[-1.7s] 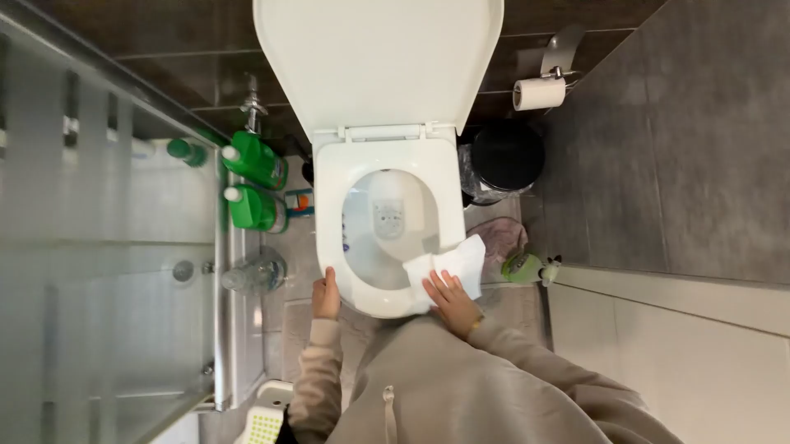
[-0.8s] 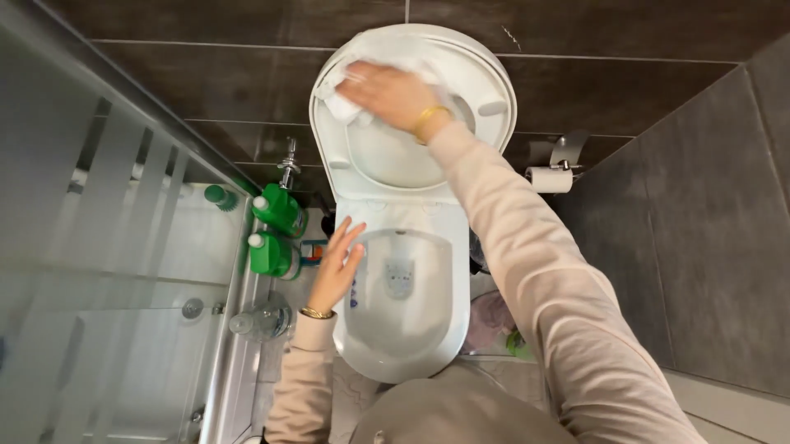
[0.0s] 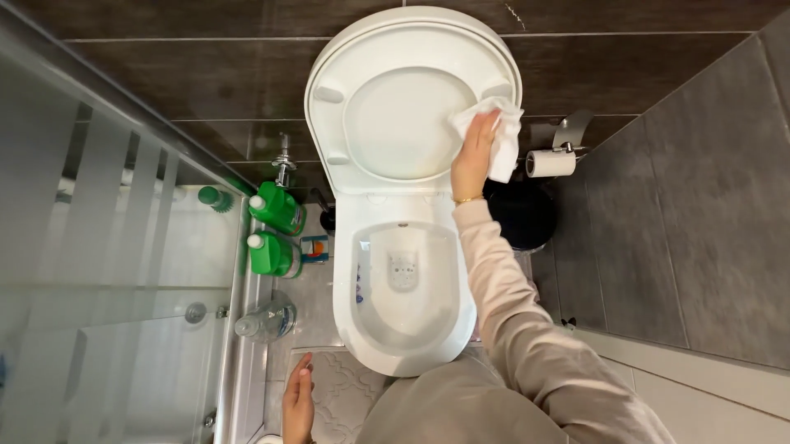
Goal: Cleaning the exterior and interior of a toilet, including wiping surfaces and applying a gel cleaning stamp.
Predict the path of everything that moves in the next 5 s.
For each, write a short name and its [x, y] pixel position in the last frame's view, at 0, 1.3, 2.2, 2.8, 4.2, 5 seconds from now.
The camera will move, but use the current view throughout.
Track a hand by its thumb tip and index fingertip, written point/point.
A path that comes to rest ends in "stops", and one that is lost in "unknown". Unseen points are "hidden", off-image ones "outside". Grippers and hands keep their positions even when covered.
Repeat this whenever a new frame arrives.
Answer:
white paper towel sheet: [494, 133] [358, 150] [372, 153] [430, 157] [432, 182] [413, 181]
left hand: [304, 369]/[309, 354] [295, 372]/[299, 357] [338, 339]/[340, 322] [283, 331]/[289, 319] [274, 350]/[281, 339] [278, 348]/[284, 338]
right hand: [473, 146]/[481, 110] [386, 126]/[386, 105] [375, 171]/[350, 151] [426, 171]/[415, 160] [435, 188]/[421, 176] [408, 191]/[403, 182]

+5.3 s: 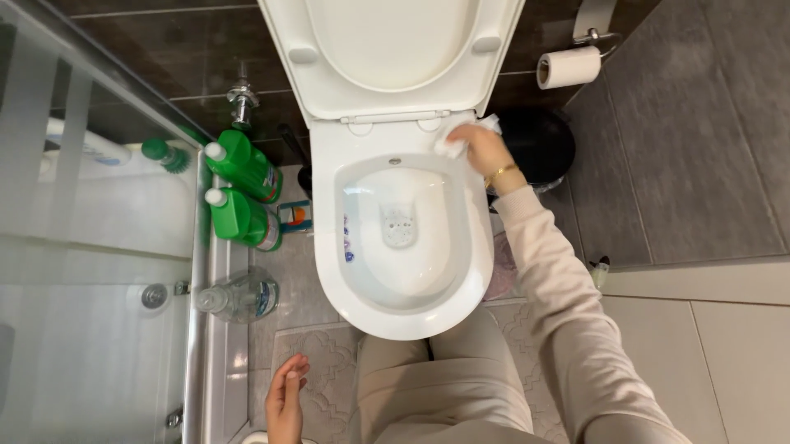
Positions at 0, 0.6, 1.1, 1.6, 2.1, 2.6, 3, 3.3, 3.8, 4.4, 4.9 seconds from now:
white paper towel sheet: [464, 136] [350, 116] [380, 204] [349, 188] [365, 288] [539, 185] [469, 138] [479, 249] [355, 319] [411, 339] [398, 339]
left hand: [291, 371]/[298, 357] [277, 390]/[282, 375] [281, 374]/[289, 357] [264, 395]/[271, 376] [265, 392]/[272, 372] [285, 378]/[291, 360] [288, 371]/[293, 355] [298, 363]/[304, 347] [291, 366]/[301, 345] [378, 355]/[392, 340] [368, 341]/[382, 314]
right hand: [472, 145]/[450, 137] [363, 125]/[347, 109] [393, 197]/[368, 194] [369, 196]/[347, 186] [376, 288]/[359, 289] [538, 192]/[524, 186] [480, 151]/[449, 136] [486, 273]/[470, 246] [357, 313]/[340, 294] [421, 332]/[410, 302] [409, 365]/[396, 333]

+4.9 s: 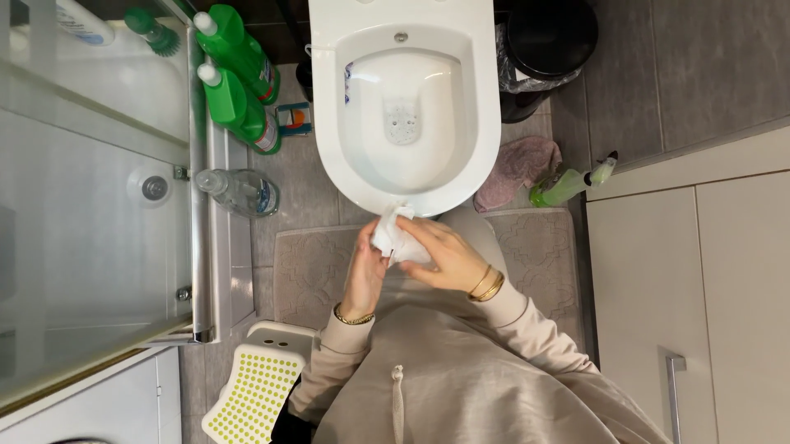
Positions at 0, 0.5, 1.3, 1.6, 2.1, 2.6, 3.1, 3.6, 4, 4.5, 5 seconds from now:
white paper towel sheet: [397, 237] [373, 77] [452, 177] [338, 188] [343, 144] [475, 126] [441, 226] [505, 208] [491, 173] [474, 167] [490, 157]
left hand: [366, 241]/[379, 219] [293, 280]/[312, 246] [261, 299]/[287, 278] [263, 297]/[282, 278] [251, 308]/[267, 288] [274, 295]/[288, 277] [294, 295]/[307, 279] [398, 284]/[401, 263] [352, 304]/[356, 288] [401, 273]/[408, 260] [467, 272]/[466, 248]
right hand: [410, 259]/[396, 225] [380, 98]/[362, 94] [458, 198]/[449, 191] [355, 181]/[345, 162] [335, 146]/[352, 138] [484, 138]/[472, 135] [454, 234]/[443, 206] [517, 208]/[507, 191] [503, 165]/[490, 159] [491, 167]/[476, 156] [503, 149]/[489, 139]

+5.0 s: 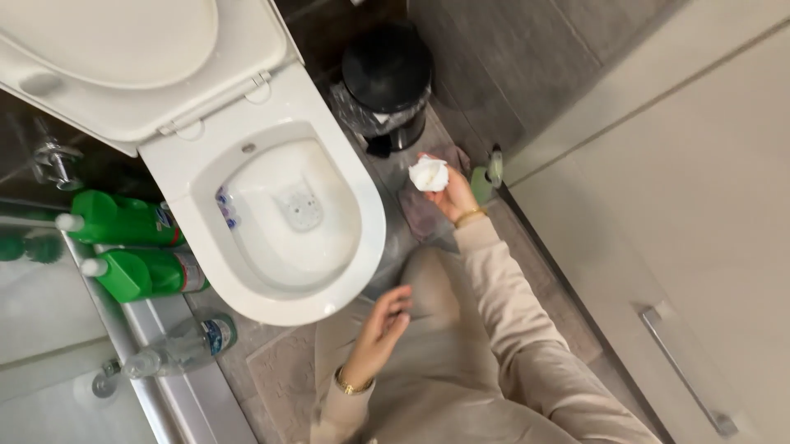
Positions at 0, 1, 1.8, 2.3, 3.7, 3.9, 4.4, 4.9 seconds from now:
white paper towel roll: hidden hidden hidden hidden [332, 332] [336, 370] [303, 385] [316, 371]
white paper towel sheet: hidden hidden hidden hidden [418, 335] [474, 310] [506, 271] [422, 299]
black pedal bin: [385, 76] [393, 91] [446, 19] stops
left hand: [406, 317]/[404, 289] [293, 351]/[296, 330] [416, 234]/[428, 210] [738, 417]/[785, 356] [274, 420]/[330, 340] outside/[342, 416] [312, 397]/[271, 384] [381, 328]/[392, 304]
right hand: [440, 163]/[422, 155] [407, 145]/[390, 130] unknown

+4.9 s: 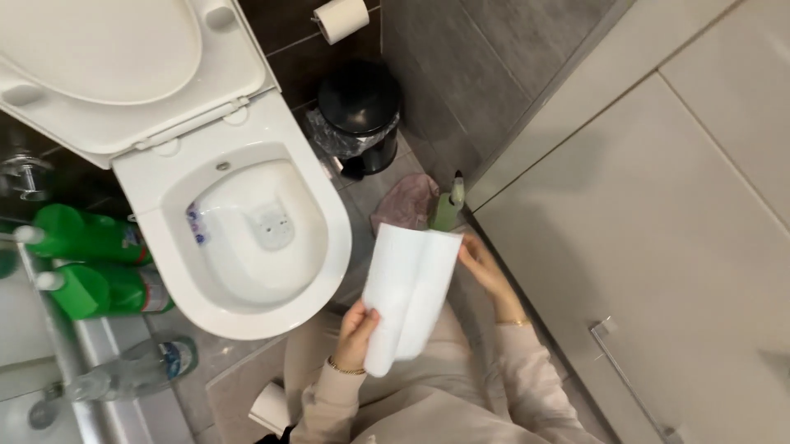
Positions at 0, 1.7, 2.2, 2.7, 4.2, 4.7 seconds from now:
white toilet lid: [109, 44] [109, 44] [169, 172] [187, 209] [222, 119] [292, 41]
white paper towel sheet: [410, 294] [395, 53] [397, 54] [397, 45] [365, 46] [415, 72]
left hand: [375, 312]/[383, 295] [363, 141]/[359, 111] unknown
right hand: [457, 251]/[445, 246] [435, 115]/[435, 105] [370, 58]/[376, 34] [371, 56]/[381, 27] [349, 60]/[345, 39] [400, 63]/[411, 51]

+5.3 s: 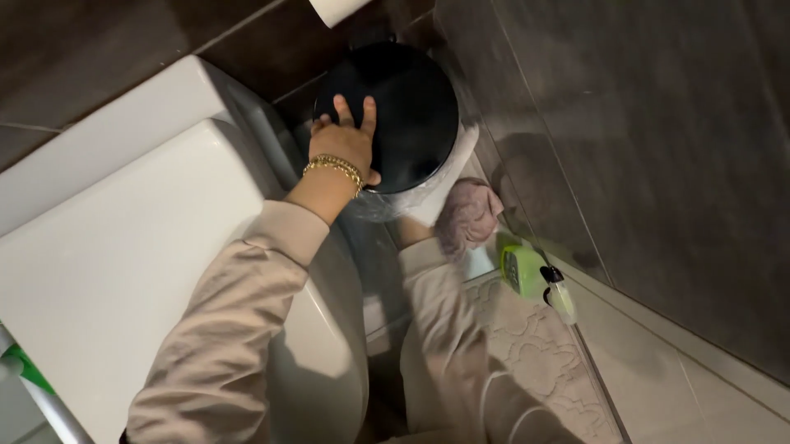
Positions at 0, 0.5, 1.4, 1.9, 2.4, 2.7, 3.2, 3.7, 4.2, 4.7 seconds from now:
white paper towel sheet: [444, 179] [456, 179] [434, 172] [417, 197] [419, 222] [427, 207] [409, 193] [390, 278] [388, 207] [412, 204]
black pedal bin: [388, 120] [384, 125] [357, 146] [390, 121] [384, 127] [383, 124] [378, 124] [380, 121] [380, 122] [380, 128]
left hand: [373, 187]/[370, 101] [364, 190]/[372, 102] [361, 206]/[385, 156] [373, 185]/[408, 160] [372, 171]/[409, 157] [363, 181]/[408, 155] [349, 185]/[404, 154] [350, 181]/[407, 152] [358, 202]/[409, 155] [354, 198]/[404, 157]
right hand: [437, 137]/[463, 112] [439, 123]/[442, 100] [424, 196]/[421, 176] [415, 215]/[407, 198] [420, 233]/[409, 214] [419, 225]/[422, 207] [410, 211]/[410, 193] [399, 263]/[402, 251] [400, 215]/[399, 200] [414, 215]/[415, 202]

